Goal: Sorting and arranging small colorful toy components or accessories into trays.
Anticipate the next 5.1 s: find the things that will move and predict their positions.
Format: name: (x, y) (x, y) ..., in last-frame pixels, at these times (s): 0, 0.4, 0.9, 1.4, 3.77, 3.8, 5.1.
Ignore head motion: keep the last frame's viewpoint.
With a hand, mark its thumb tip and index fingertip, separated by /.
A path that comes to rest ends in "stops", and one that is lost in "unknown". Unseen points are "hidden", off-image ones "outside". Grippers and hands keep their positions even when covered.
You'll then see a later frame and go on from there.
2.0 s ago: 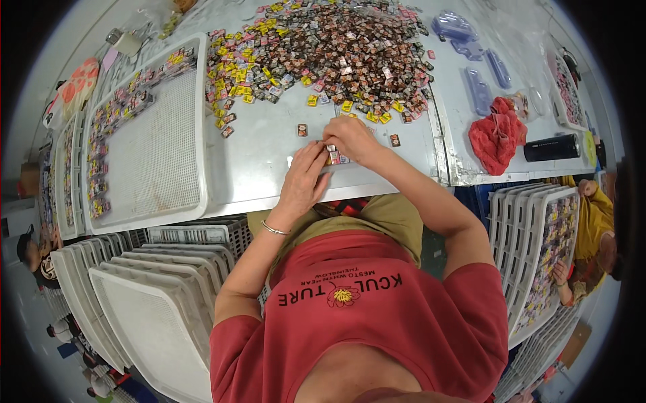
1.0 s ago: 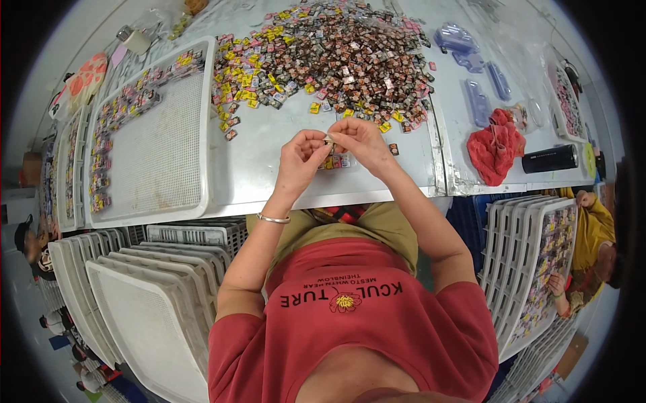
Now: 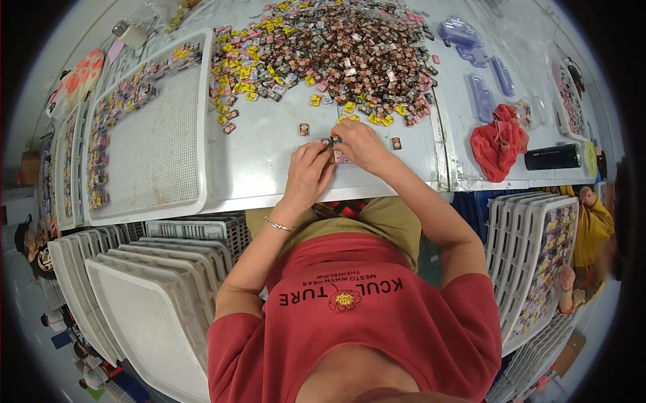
clear blister pack of colorful tiles: (330, 154) (333, 155) (330, 153) (331, 155) (222, 116) (226, 115) (264, 116)
dark picture tile: (334, 141) (336, 144) hidden hidden hidden hidden (269, 104)
brown picture tile: hidden hidden hidden hidden (214, 126) (217, 125) (249, 125)
left hand: (331, 168)/(331, 153) (334, 172)/(331, 152) (334, 172)/(334, 155) (334, 172)/(334, 155) (231, 119)/(232, 109) (235, 119)/(235, 110) (260, 124)/(266, 118)
right hand: (337, 147)/(339, 136) (340, 150)/(342, 144) (341, 149)/(343, 148) (346, 146)/(346, 145) (250, 124)/(247, 106) (254, 124)/(251, 107) (281, 126)/(279, 120)

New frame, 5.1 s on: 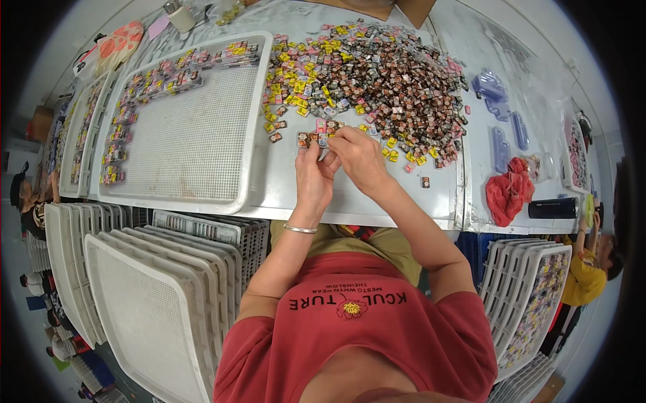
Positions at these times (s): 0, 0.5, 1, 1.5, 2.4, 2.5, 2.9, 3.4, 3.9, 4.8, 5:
clear blister pack of colorful tiles: (328, 136) (339, 142) (340, 144) (350, 168) (356, 185) (356, 185) (358, 189) (358, 184) stops
dark picture tile: (339, 127) (351, 134) (351, 135) (359, 159) (362, 177) (362, 177) (365, 180) (363, 175) stops
brown picture tile: (303, 139) (307, 140) (308, 143) (320, 170) (326, 188) (326, 188) (328, 190) (331, 191) (326, 149) (326, 144) (326, 144)
yellow picture tile: hidden hidden hidden hidden (391, 154) (391, 154) (391, 154) (393, 154) (396, 160) (332, 192) (332, 192)
left hand: (313, 141)/(318, 136) (334, 147)/(332, 136) (329, 146)/(328, 136) (313, 173)/(311, 162) (319, 196)/(320, 182) (319, 196)/(320, 183) (321, 199)/(324, 186) (325, 195)/(326, 184) (323, 144)/(321, 141) (329, 206)/(326, 181) (327, 204)/(326, 183)
right hand: (334, 147)/(332, 141) (356, 119)/(351, 110) (365, 126)/(358, 128) (369, 164)/(361, 166) (411, 159)/(411, 151) (401, 153)/(401, 146) (392, 159)/(394, 151) (393, 159)/(395, 147) (408, 163)/(392, 148) (338, 198)/(334, 190) (341, 201)/(331, 190)

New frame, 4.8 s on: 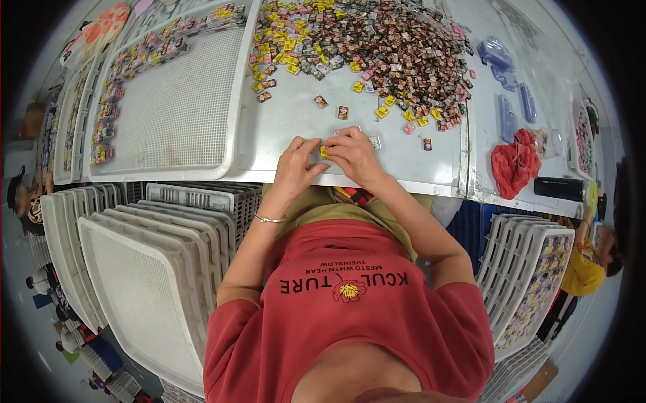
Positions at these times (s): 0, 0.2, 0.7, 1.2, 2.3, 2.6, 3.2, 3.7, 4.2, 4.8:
clear blister pack of colorful tiles: (349, 144) (349, 143) (345, 141) (296, 78) (204, 57) (199, 53) (216, 46) stops
yellow picture tile: (325, 152) (325, 152) (319, 147) (267, 80) (191, 59) (188, 56) (200, 51) stops
stack of bluish clear blister trays: (506, 118) (506, 118) (506, 118) (506, 118) (506, 118) (506, 118) (499, 110) (480, 115) (482, 121) (492, 121)
left hand: (323, 168)/(319, 141) (321, 166)/(320, 143) (311, 152)/(307, 140) (272, 81)/(274, 73) (203, 56)/(206, 59) (198, 54)/(196, 62) (200, 53)/(191, 55) (279, 93)/(280, 86) (291, 122)/(294, 117) (315, 104)/(313, 90)
right hand: (333, 159)/(327, 150) (336, 162)/(325, 150) (372, 139)/(373, 132) (340, 80)/(338, 80) (301, 137)/(300, 136) (293, 135)/(291, 133) (493, 125)/(496, 123) (480, 135)/(484, 137) (482, 132)/(483, 136) (505, 126)/(504, 120)

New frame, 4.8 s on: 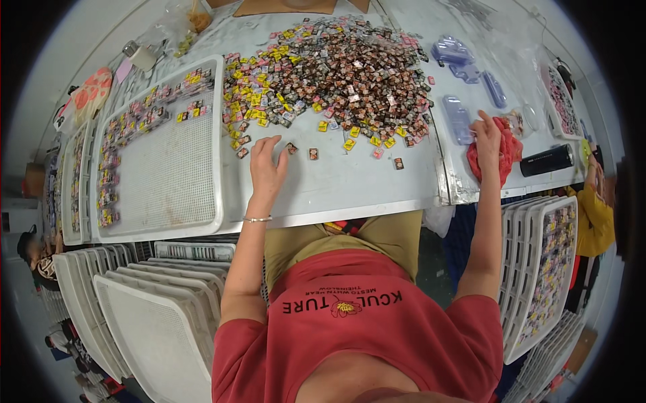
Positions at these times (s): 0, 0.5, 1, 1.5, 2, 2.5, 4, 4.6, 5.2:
clear plastic blister tray: hidden (316, 183) (324, 180) (324, 180) (314, 181) (317, 180) (319, 172) stops
brown picture tile: (313, 154) (313, 154) (313, 154) (313, 154) (313, 154) (314, 147) (320, 173) (327, 177) hidden
yellow picture tile: (323, 126) (323, 126) (322, 127) (296, 166) hidden hidden hidden hidden hidden
lavender picture tile: (333, 125) (333, 125) (332, 123) (323, 165) (307, 177) (311, 181) hidden hidden hidden
pink picture tile: (378, 153) (378, 153) (378, 153) (378, 153) (378, 153) (378, 153) (378, 153) (378, 153) (342, 162)
left hand: (287, 151)/(282, 139) (297, 178)/(290, 163) (313, 133)/(309, 119) (295, 169)/(295, 158) (297, 185)/(301, 176) (309, 192)/(311, 176) (313, 194)/(317, 178) (317, 196)/(317, 179) (322, 195)/(328, 179)
right hand: (473, 121)/(471, 115) (329, 162)/(328, 153) (333, 131)/(331, 117) (328, 170)/(326, 157) (312, 187)/(311, 183) (315, 150)/(314, 144) (325, 169)/(323, 167) (340, 170)/(338, 167) (345, 167)/(343, 158)

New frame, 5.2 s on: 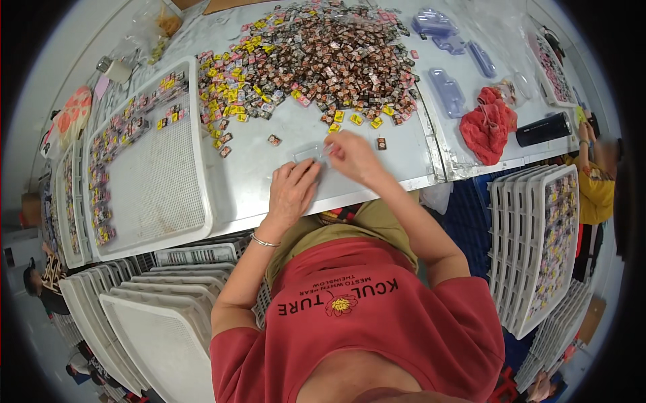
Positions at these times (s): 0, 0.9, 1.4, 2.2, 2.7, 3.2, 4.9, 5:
pink picture tile: (330, 148) (324, 160) (320, 167) (318, 164) (318, 161) (319, 160) hidden hidden
yellow picture tile: (334, 127) (335, 134) (329, 169) (327, 163) (327, 162) (326, 160) (331, 138) (335, 134)
brown picture tile: (382, 144) (382, 144) (382, 144) (335, 160) (333, 161) hidden hidden hidden
left hand: (313, 184)/(317, 167) (317, 180)/(322, 163) (303, 186)/(306, 170) (289, 182)/(289, 161) (290, 178)/(287, 159) (290, 178)/(286, 159) (324, 140)/(326, 133) (326, 140)/(327, 134)
right hand: (333, 153)/(330, 144) (340, 137)/(338, 132) (333, 158)/(330, 154) (335, 156)/(338, 155) (330, 163)/(328, 154) (331, 161)/(327, 151) (339, 132)/(330, 129) (342, 127)/(333, 127)

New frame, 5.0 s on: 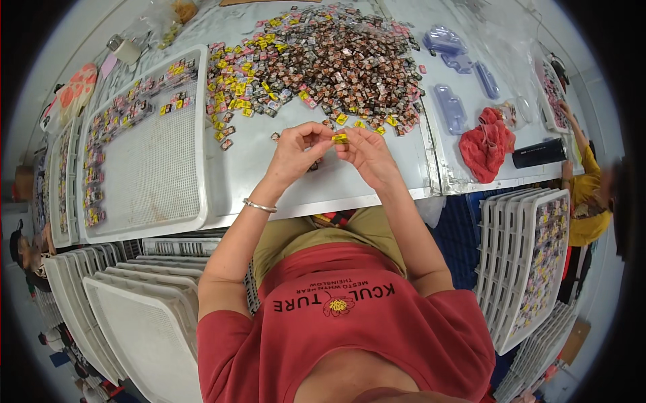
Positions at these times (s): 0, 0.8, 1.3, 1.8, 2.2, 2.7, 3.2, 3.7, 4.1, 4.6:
yellow picture tile: (339, 138) (331, 151) (332, 165) stops
brown picture tile: hidden hidden hidden (363, 149) (361, 148) (337, 167) hidden hidden hidden hidden
left hand: (330, 143)/(332, 137) (318, 178)/(320, 162) (322, 179)/(324, 159) (323, 177)/(323, 157) (328, 177)/(332, 164) (325, 177)/(328, 158) (315, 177)/(320, 164) stops
right hand: (347, 132)/(338, 131) (335, 148)/(329, 143) (331, 160)/(331, 158) (375, 142)/(371, 125) (355, 156)/(355, 143) (341, 169)/(339, 163) (344, 173)/(338, 166) (333, 180)/(336, 169) (332, 178)/(335, 165) (332, 179)/(332, 162)

